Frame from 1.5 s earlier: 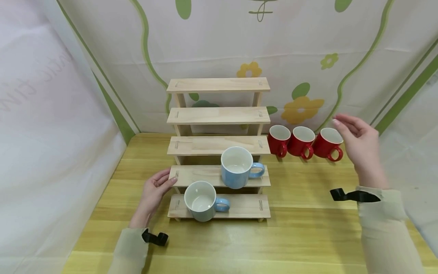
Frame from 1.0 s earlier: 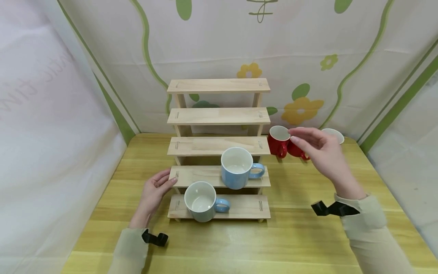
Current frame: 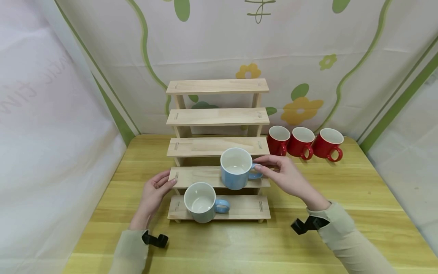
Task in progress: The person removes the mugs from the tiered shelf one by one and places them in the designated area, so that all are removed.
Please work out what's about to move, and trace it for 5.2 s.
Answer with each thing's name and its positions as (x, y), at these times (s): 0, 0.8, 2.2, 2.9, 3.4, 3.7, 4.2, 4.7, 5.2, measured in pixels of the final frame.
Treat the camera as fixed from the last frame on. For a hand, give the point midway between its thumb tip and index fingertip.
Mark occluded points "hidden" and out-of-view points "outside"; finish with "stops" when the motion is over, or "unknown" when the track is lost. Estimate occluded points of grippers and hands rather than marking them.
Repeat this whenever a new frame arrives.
light blue mug: (236, 168) (237, 168) (253, 166) (317, 137) (315, 140) (308, 149) (300, 163) (298, 164) (297, 165)
right hand: (255, 167) (256, 169) (276, 174) (341, 154) (336, 155) (325, 161) (314, 171) (311, 173) (310, 175)

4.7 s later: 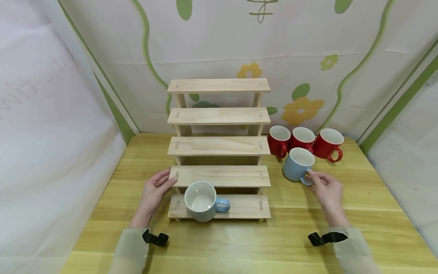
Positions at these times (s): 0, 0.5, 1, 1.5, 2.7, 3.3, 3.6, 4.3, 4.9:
right hand: (311, 173) (310, 175) (313, 172) (310, 157) (219, 205) (219, 205) (222, 206) (225, 209) (227, 210)

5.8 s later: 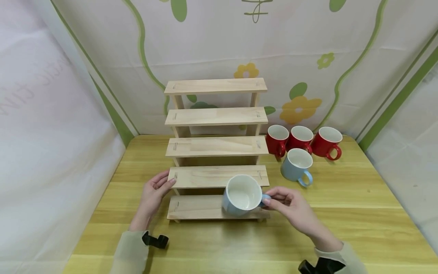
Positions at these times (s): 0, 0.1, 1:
light blue mug: (242, 195) (248, 191) (340, 140)
right hand: (265, 201) (271, 198) (362, 157)

